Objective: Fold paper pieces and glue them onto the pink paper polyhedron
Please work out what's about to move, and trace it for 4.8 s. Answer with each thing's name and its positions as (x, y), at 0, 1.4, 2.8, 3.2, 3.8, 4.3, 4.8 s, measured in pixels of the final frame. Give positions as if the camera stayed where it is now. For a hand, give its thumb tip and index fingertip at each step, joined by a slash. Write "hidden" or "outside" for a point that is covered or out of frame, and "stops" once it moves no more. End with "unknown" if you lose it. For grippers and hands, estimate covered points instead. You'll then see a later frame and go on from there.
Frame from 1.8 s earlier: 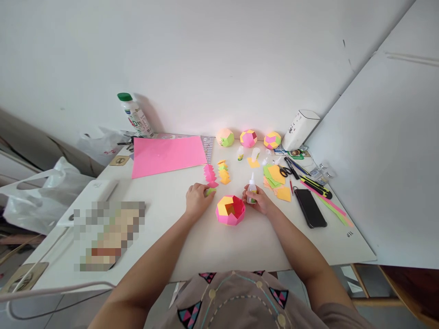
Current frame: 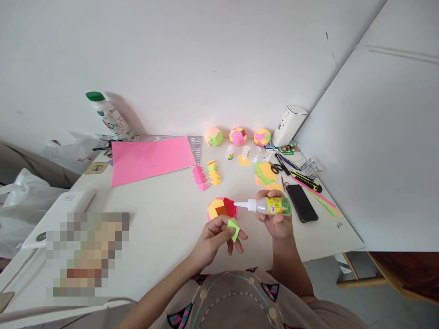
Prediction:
clear glue bottle with yellow-green label: (269, 206) (267, 216) (265, 196) (264, 199) (261, 209) (263, 210) (258, 218)
small folded green paper piece: (233, 228) (238, 235) (242, 244) (231, 242) (233, 234) (235, 238) (228, 231)
left hand: (236, 228)/(234, 233) (239, 229)/(240, 241) (243, 244)/(243, 252) (238, 242)/(233, 251) (231, 227)/(232, 235) (235, 229)/(232, 238) (228, 221)/(227, 233)
right hand: (278, 217)/(268, 198) (279, 228)/(261, 210) (271, 184)/(259, 188) (274, 185)/(261, 189) (272, 205)/(259, 201) (274, 209)/(260, 203) (270, 215)/(252, 210)

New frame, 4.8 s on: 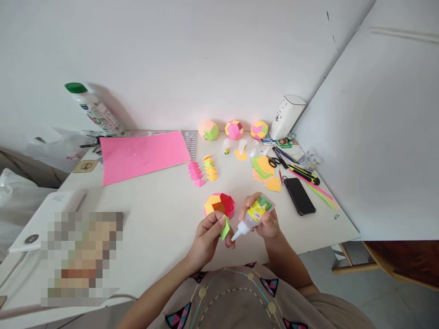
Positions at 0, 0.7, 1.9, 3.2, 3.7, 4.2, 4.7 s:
clear glue bottle with yellow-green label: (254, 214) (207, 217) (226, 230) stops
small folded green paper piece: (225, 228) (225, 227) (239, 242) stops
thin red needle tool: (281, 177) (281, 177) (254, 221) (253, 223) (248, 221) (248, 221) (288, 155)
left hand: (224, 218)/(224, 229) (221, 230)/(229, 231) (236, 243)/(242, 244) stops
right hand: (268, 211)/(249, 206) (236, 203)/(229, 204) (252, 230)/(240, 230) (249, 229)/(240, 230) (245, 224)/(237, 227) (250, 223)/(245, 226) (287, 155)/(286, 154)

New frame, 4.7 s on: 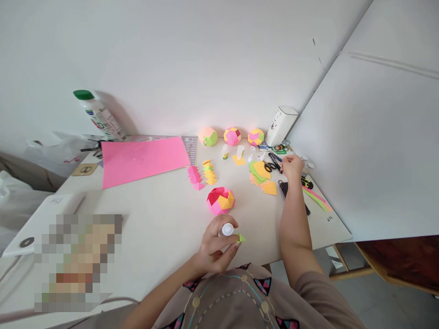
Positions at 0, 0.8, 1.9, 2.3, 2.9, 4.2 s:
clear glue bottle with yellow-green label: (227, 229) (211, 222) (256, 181) (251, 189) (244, 192) (238, 187)
small folded green paper piece: (241, 239) (227, 233) (224, 228) stops
thin red needle tool: (283, 160) (276, 172) stops
left hand: (236, 241)/(242, 242) (223, 234)/(230, 235) (221, 223)/(224, 234) stops
right hand: (282, 160)/(281, 159) (223, 229)/(219, 219) (258, 197)/(256, 173) (260, 193)/(251, 182) (246, 194)/(243, 188) (239, 179)/(236, 186)

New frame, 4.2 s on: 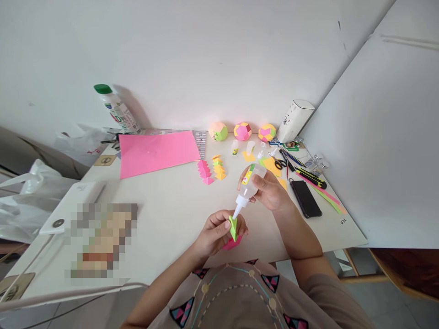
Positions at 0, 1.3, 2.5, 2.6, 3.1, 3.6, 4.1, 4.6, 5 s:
pink and yellow open paper polyhedron: (232, 241) (228, 207) (227, 201) (227, 201) (220, 195) (221, 194) (224, 197) stops
clear glue bottle with yellow-green label: (250, 184) (244, 187) (243, 174) (242, 175) (239, 174) (239, 175) (238, 178) (237, 180) (236, 181)
small folded green paper piece: (233, 228) (211, 195) hidden hidden (223, 212) (219, 211) (223, 212) stops
left hand: (230, 223)/(233, 230) (208, 192)/(212, 193) (220, 221)/(222, 222) (218, 221)/(221, 221) (221, 214)/(221, 215) (221, 213)/(220, 214) (221, 211)/(224, 215) stops
right hand: (251, 175)/(247, 183) (254, 172)/(245, 180) (239, 163)/(240, 170) (238, 164)/(239, 170) (233, 169)/(238, 172) (233, 172)/(239, 173) (230, 176)/(239, 175) (228, 184)/(237, 179) (226, 188)/(237, 181)

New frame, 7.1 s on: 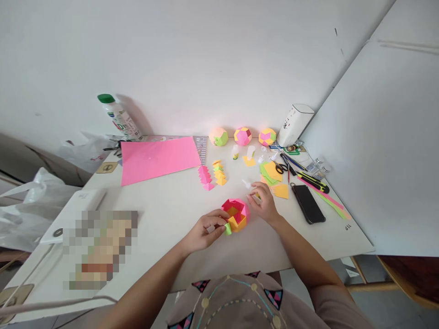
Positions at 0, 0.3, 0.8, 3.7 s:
small folded green paper piece: (228, 228) (223, 220) (228, 222) (250, 200)
left hand: (225, 225)/(228, 231) (219, 221)/(224, 223) (223, 225)/(231, 223) unknown
right hand: (250, 196)/(251, 197) (253, 201)/(249, 199) (232, 226)/(232, 222) (253, 204)/(253, 206)

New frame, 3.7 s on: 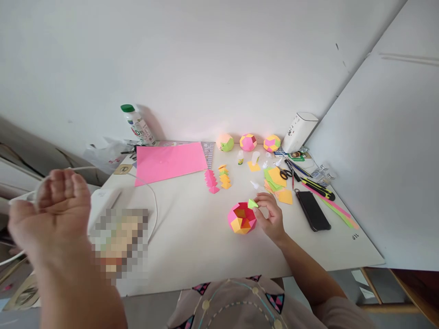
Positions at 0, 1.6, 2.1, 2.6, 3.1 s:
pink and yellow open paper polyhedron: (242, 218) (240, 209) (228, 207) (224, 207) (221, 220)
small folded green paper piece: (252, 204) (256, 197) (254, 203) (236, 199) (243, 190)
right hand: (255, 208)/(256, 209) (258, 197)/(256, 201) (256, 207)/(253, 203) (238, 203)/(238, 202) (239, 193)/(241, 193)

